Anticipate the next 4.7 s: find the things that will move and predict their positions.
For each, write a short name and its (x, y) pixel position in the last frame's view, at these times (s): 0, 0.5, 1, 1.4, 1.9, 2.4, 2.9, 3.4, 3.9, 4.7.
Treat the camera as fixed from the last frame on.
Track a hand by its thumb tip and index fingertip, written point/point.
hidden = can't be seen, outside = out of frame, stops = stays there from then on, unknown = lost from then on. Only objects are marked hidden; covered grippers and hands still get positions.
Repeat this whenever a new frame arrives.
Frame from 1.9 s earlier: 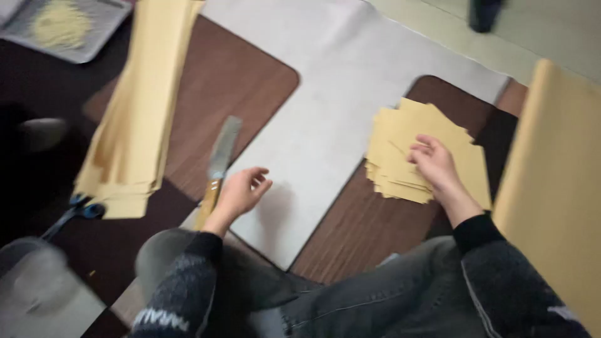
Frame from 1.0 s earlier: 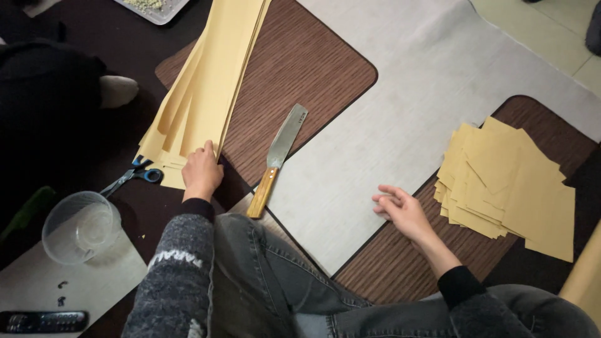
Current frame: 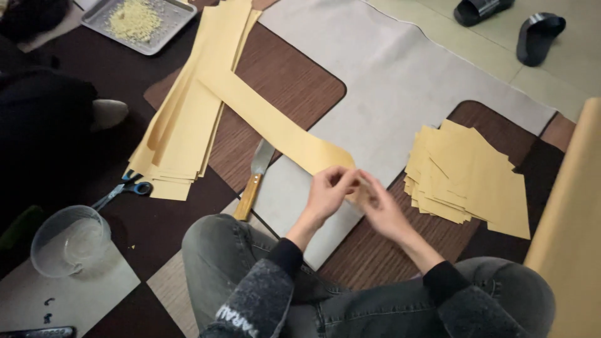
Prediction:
yellow paper strip: (277, 127) (331, 155) (360, 194) (309, 162) (311, 172) (333, 180) stops
left hand: (355, 173)/(355, 176) (340, 176)/(341, 191) (300, 166)/(305, 166) (203, 136)/(202, 133) (290, 125)/(297, 97) (347, 212)/(361, 185) (361, 207)/(362, 187) stops
right hand: (356, 202)/(359, 170) (441, 181)/(439, 177) (499, 223)/(493, 228) (451, 205)/(450, 206) (392, 198)/(394, 197) (395, 204)/(398, 203) (395, 203)/(395, 206) (389, 203)/(391, 208) stops

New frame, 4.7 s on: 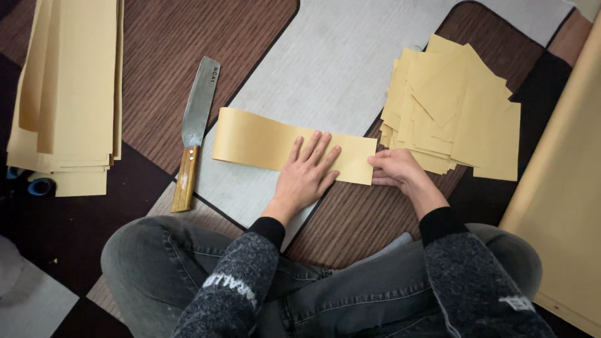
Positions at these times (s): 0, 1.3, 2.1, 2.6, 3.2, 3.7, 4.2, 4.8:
yellow paper strip: (295, 148) (343, 145) (346, 149) (356, 152) (374, 161) (376, 160) (373, 158) (376, 156)
left hand: (338, 173)/(340, 146) (314, 158)/(307, 129) (274, 162)/(274, 133) (276, 163)/(274, 132) (294, 174)/(300, 148) (301, 177)/(301, 146) (302, 208)/(310, 180) (301, 207)/(305, 179)
right hand: (369, 157)/(371, 160) (419, 142)/(424, 142) (421, 148)/(424, 146) (434, 153)/(433, 156) (430, 136)/(430, 122) (311, 156)/(302, 143) (312, 156)/(300, 139) (299, 156)/(294, 136)

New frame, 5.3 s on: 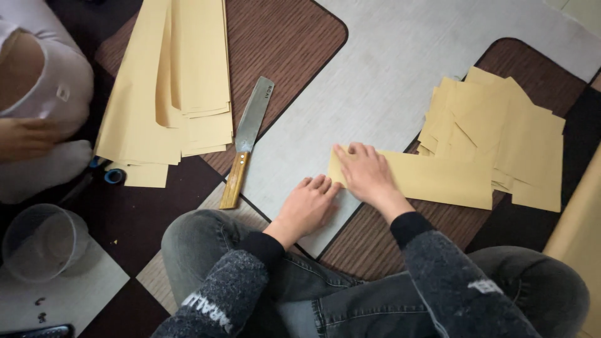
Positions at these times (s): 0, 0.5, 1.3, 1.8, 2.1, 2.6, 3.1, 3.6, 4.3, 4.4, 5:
knife with wooden handle: (245, 142) (245, 142) (245, 142) (245, 142) (245, 142) (247, 139) (262, 122) (291, 138) (306, 149) stops
yellow paper strip: (413, 177) (414, 173) (396, 203) (398, 203) (395, 202) (401, 184) (406, 178) (451, 159) (439, 165) stops
left hand: (334, 206)/(336, 183) (333, 211)/(340, 186) (335, 180)/(327, 165) (335, 178)/(334, 178) (330, 175)/(328, 169) (247, 156)/(235, 147) (264, 147)/(247, 131) (287, 156)/(271, 143) (295, 168)/(283, 152) stops
right hand: (343, 167)/(336, 151) (345, 166)/(342, 140) (385, 193)/(380, 179) (383, 203)/(386, 201) (376, 198)/(380, 199) (403, 174)/(401, 175) (411, 162)/(404, 164) (455, 151)/(451, 162) (445, 148)/(440, 154) stops

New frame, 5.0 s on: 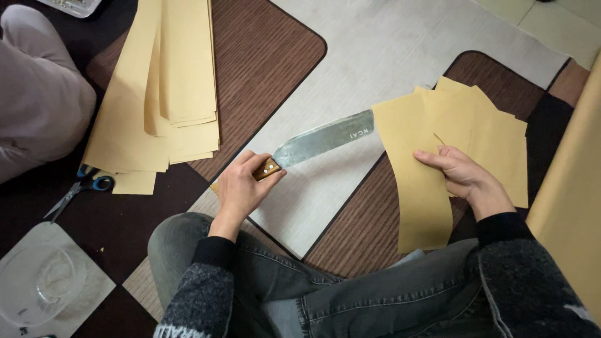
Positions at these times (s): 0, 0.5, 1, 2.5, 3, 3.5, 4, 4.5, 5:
knife with wooden handle: (292, 153) (293, 155) (301, 161) (291, 158) (297, 163) (275, 160) (307, 162) (277, 162) (307, 158)
yellow paper strip: (418, 172) (404, 174) (371, 183) (375, 182) (377, 181) (380, 181) (374, 185) (380, 181) (375, 185)
left hand: (282, 176)/(271, 161) (284, 175)/(273, 161) (291, 179)/(281, 165) (279, 180)/(272, 162) (286, 184)/(277, 166) (264, 182)/(254, 163) (297, 181)/(289, 163) (266, 184)/(256, 165) (296, 176)/(287, 158)
right hand: (420, 155)/(417, 159) (402, 161)/(404, 164) (369, 176)/(372, 177) (375, 177)/(378, 178) (377, 176)/(380, 178) (380, 176)/(384, 177) (374, 181)/(377, 182) (381, 176)/(383, 177) (374, 180)/(378, 181)

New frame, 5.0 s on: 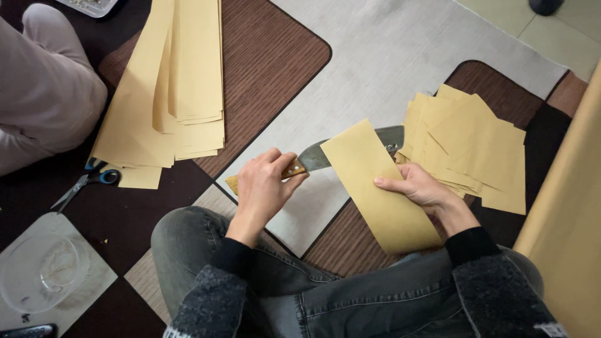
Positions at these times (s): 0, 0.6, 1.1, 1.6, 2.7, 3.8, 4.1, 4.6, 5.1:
knife with wooden handle: (315, 158) (312, 165) (297, 159) (316, 164) (316, 158) (280, 142) (255, 138) (239, 141) (237, 143)
left hand: (302, 176)/(294, 159) (296, 185)/(289, 168) (282, 180)/(276, 160) (303, 184)/(297, 162) (305, 178)/(298, 157) (270, 167)/(260, 147) (249, 163)/(241, 146) (261, 162)/(248, 143) (360, 176)/(353, 181)
right hand: (379, 184)/(382, 185) (383, 185)/(387, 187) (383, 185)/(389, 188) (380, 188)/(386, 190) (377, 195)/(382, 195) (386, 195)/(392, 196) (384, 185)/(387, 185) (385, 179)/(388, 175) (388, 171)/(387, 176)

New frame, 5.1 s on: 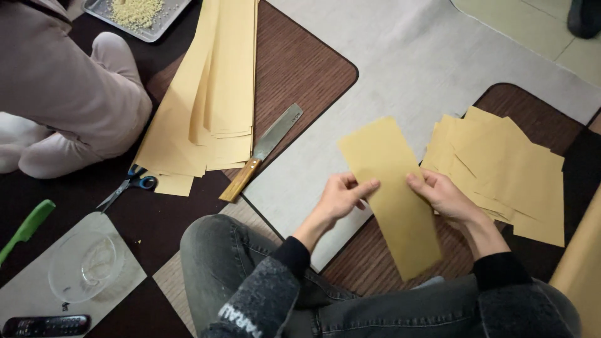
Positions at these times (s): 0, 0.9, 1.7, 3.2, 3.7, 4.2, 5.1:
yellow paper strip: (394, 197) (363, 167) (343, 179) (359, 181) stops
left hand: (379, 183)/(372, 188) (341, 148)/(341, 146) (305, 152)/(304, 141) (333, 184)/(336, 159) (331, 184)/(336, 164) stops
right hand: (408, 180)/(407, 185) (401, 174)/(395, 166) (388, 187)/(392, 191) (392, 186)/(391, 193) stops

